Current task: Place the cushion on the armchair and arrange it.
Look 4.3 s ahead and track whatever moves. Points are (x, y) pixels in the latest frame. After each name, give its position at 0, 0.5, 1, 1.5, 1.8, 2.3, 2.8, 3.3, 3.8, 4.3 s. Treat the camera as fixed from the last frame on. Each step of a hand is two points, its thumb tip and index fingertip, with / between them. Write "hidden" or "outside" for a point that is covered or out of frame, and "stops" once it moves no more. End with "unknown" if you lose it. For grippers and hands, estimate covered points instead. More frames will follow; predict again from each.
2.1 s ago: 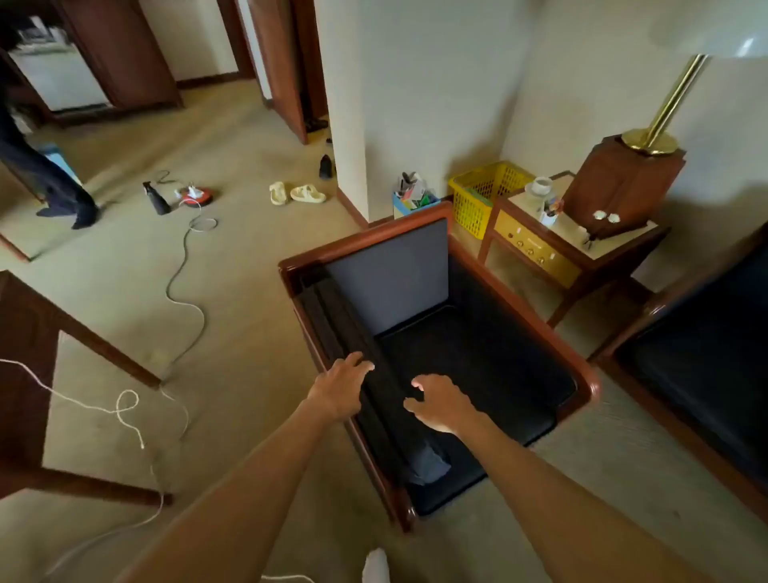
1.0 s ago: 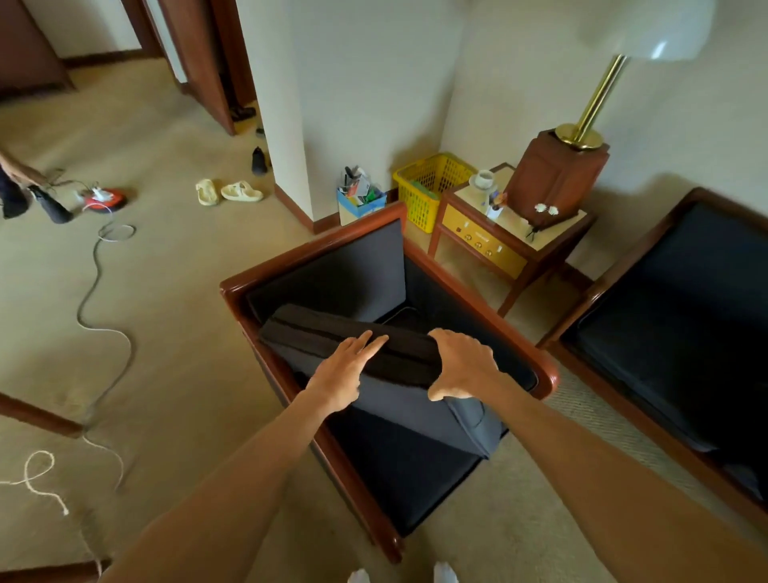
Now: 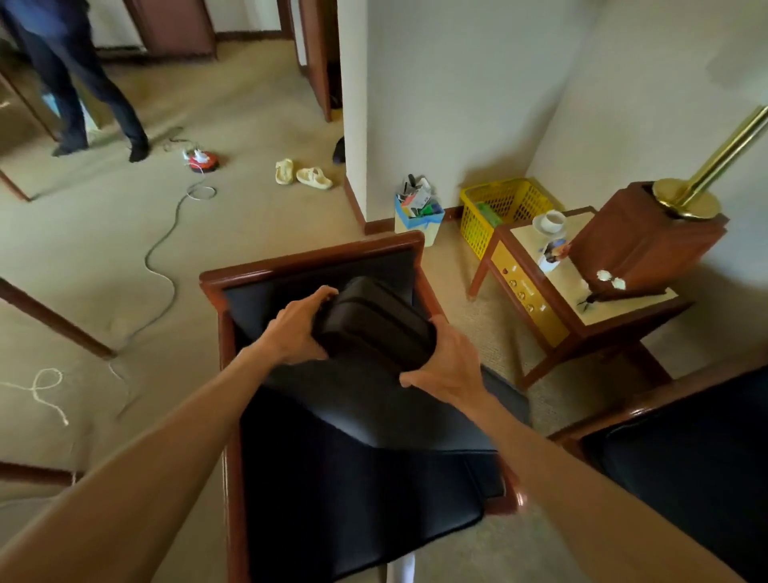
dark grey cushion: (384, 382) (371, 392) (354, 384) (338, 383) (345, 378) (363, 378) (363, 394) (345, 355) (345, 342) (336, 326)
left hand: (337, 357)/(342, 298) (307, 384)/(311, 308) (311, 378)/(321, 317) (300, 379)/(313, 309) (332, 356)/(352, 289) (266, 379)/(276, 314) (316, 406)/(326, 349) (310, 381)/(302, 336) (310, 368)/(305, 324) (304, 349)/(293, 300)
right hand: (396, 379)/(422, 336) (377, 399)/(391, 332) (401, 390)/(412, 332) (352, 395)/(385, 318) (389, 416)/(414, 379) (358, 393)/(369, 357) (394, 424)/(397, 362) (382, 362)/(371, 318) (386, 348)/(376, 307) (373, 332)/(367, 286)

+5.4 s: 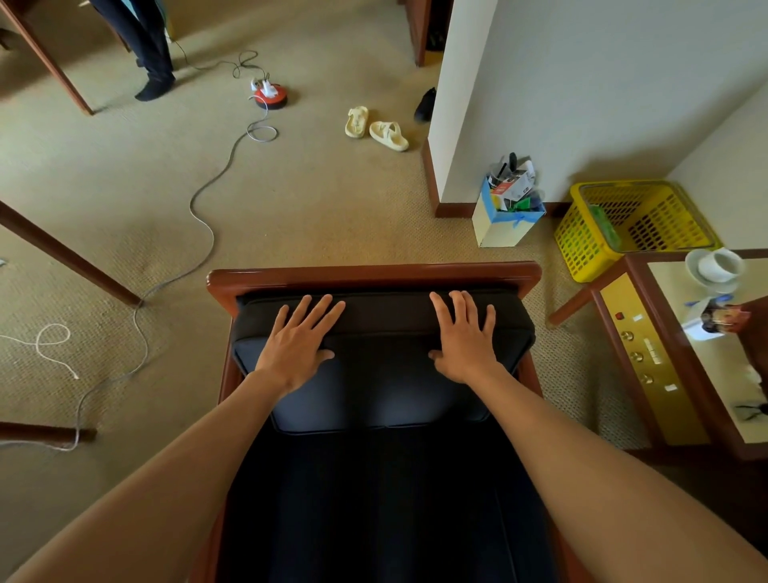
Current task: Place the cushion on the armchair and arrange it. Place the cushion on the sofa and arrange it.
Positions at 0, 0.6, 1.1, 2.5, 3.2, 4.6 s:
dark grey cushion: (382, 363) (437, 431) (437, 431) hidden hidden hidden
left hand: (333, 349)/(337, 296) (385, 279)/(390, 274) unknown
right hand: (432, 350)/(439, 289) (491, 328)/(479, 284) unknown

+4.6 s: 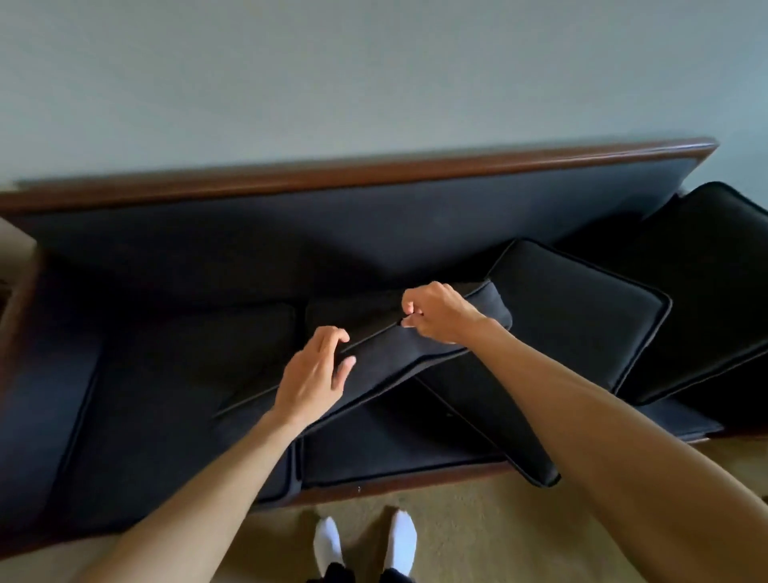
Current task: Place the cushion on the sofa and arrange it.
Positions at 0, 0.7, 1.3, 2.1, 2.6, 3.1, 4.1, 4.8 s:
dark grey cushion: (366, 361) (350, 298) (216, 281) (134, 292) (128, 274) (130, 255) (136, 253) (200, 298)
left hand: (356, 361)/(346, 342) (312, 335)/(304, 275) (141, 298)/(160, 235) (70, 308)/(86, 246) (65, 287)/(85, 233) (78, 261)/(86, 203) (82, 252)/(88, 201) (251, 169)/(259, 153)
right hand: (404, 322)/(410, 314) (402, 299)/(380, 246) (250, 286)/(251, 240) (152, 299)/(160, 247) (154, 283)/(156, 232) (166, 250)/(169, 198) (172, 237)/(177, 192) (306, 184)/(317, 164)

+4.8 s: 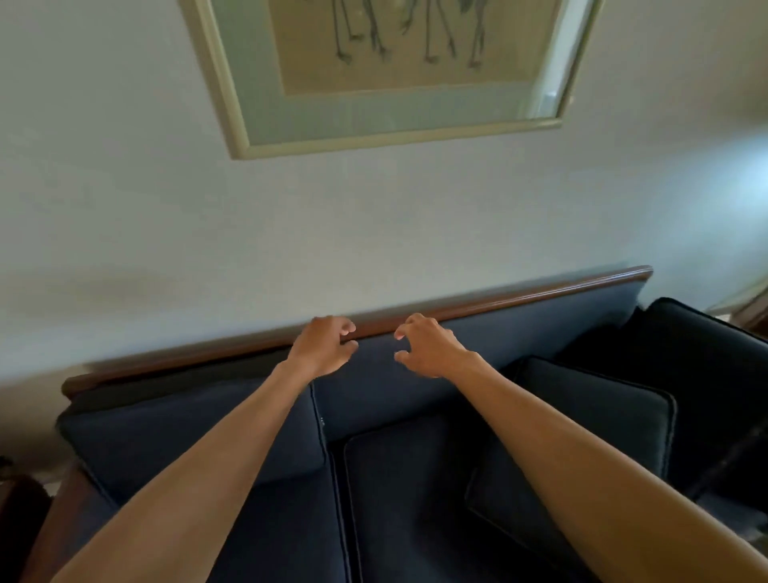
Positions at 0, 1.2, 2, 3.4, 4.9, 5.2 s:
dark grey cushion: (588, 445) (588, 445) (559, 463) (510, 438) (416, 401) (414, 395)
left hand: (353, 344)/(352, 330) (701, 482)/(672, 463) (666, 541)/(655, 535) (550, 464)/(522, 398) (401, 380)/(401, 335) (395, 364)/(393, 329)
right hand: (397, 351)/(398, 334) (726, 473)/(709, 454) (675, 466)/(670, 469) (602, 425)/(557, 376) (466, 367)/(452, 323) (466, 351)/(454, 317)

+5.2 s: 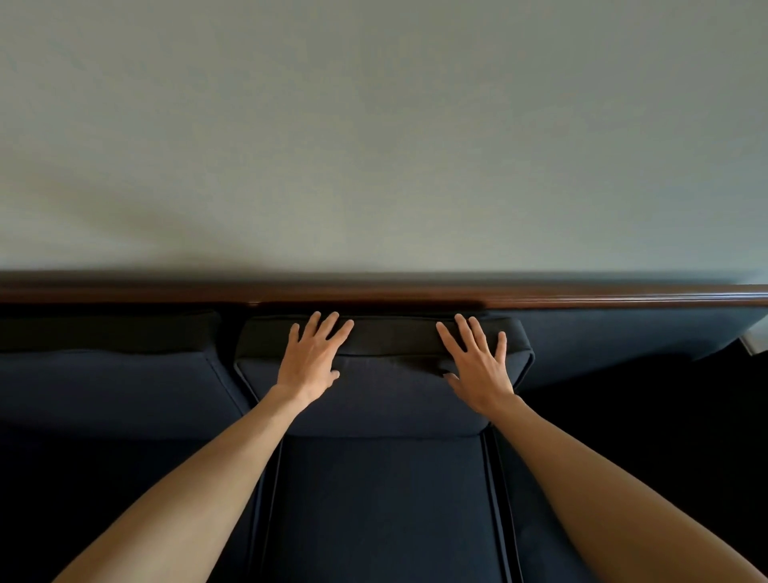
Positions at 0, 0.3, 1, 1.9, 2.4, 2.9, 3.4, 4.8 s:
dark grey cushion: (384, 376) (383, 372) (368, 372) stops
dark grey cushion: (684, 445) (684, 445) (684, 445) (684, 445) (665, 479) (667, 459) (638, 446) (630, 511)
left hand: (337, 370)/(347, 317) (337, 358)/(350, 308) (485, 326)/(474, 309) outside outside outside outside outside/(649, 483)
right hand: (447, 373)/(444, 320) (445, 357)/(441, 307) (541, 348)/(523, 335) outside outside outside outside outside/(765, 510)

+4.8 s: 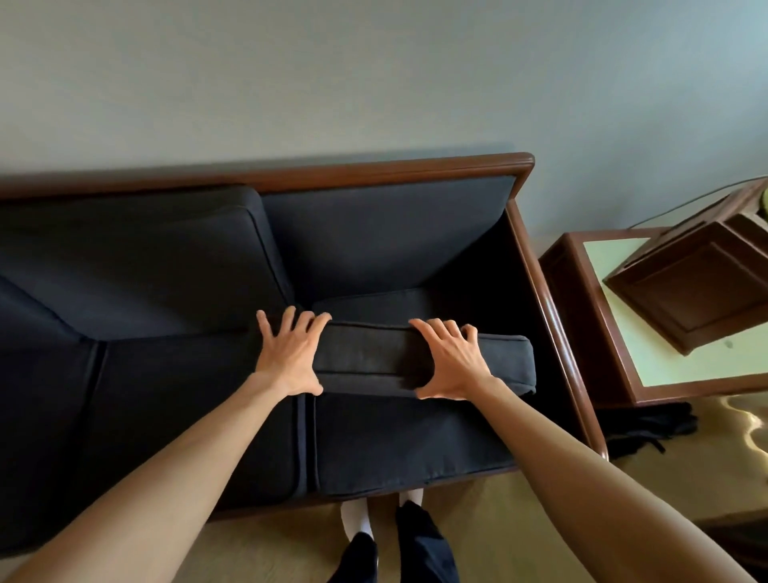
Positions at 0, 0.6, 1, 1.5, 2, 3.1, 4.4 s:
dark grey cushion: (390, 363) (400, 300) (408, 266) (403, 250) (400, 242) (434, 255) (412, 261)
left hand: (321, 392)/(324, 313) (352, 320)/(356, 256) (368, 285)/(374, 228) (361, 256)/(363, 206) (357, 229)/(361, 189) (430, 180)/(422, 161) (365, 276)/(366, 225)
right hand: (415, 396)/(415, 322) (441, 317)/(427, 254) (452, 282)/(437, 227) (449, 250)/(444, 207) (445, 216)/(436, 182) (505, 186)/(495, 158) (458, 271)/(456, 234)

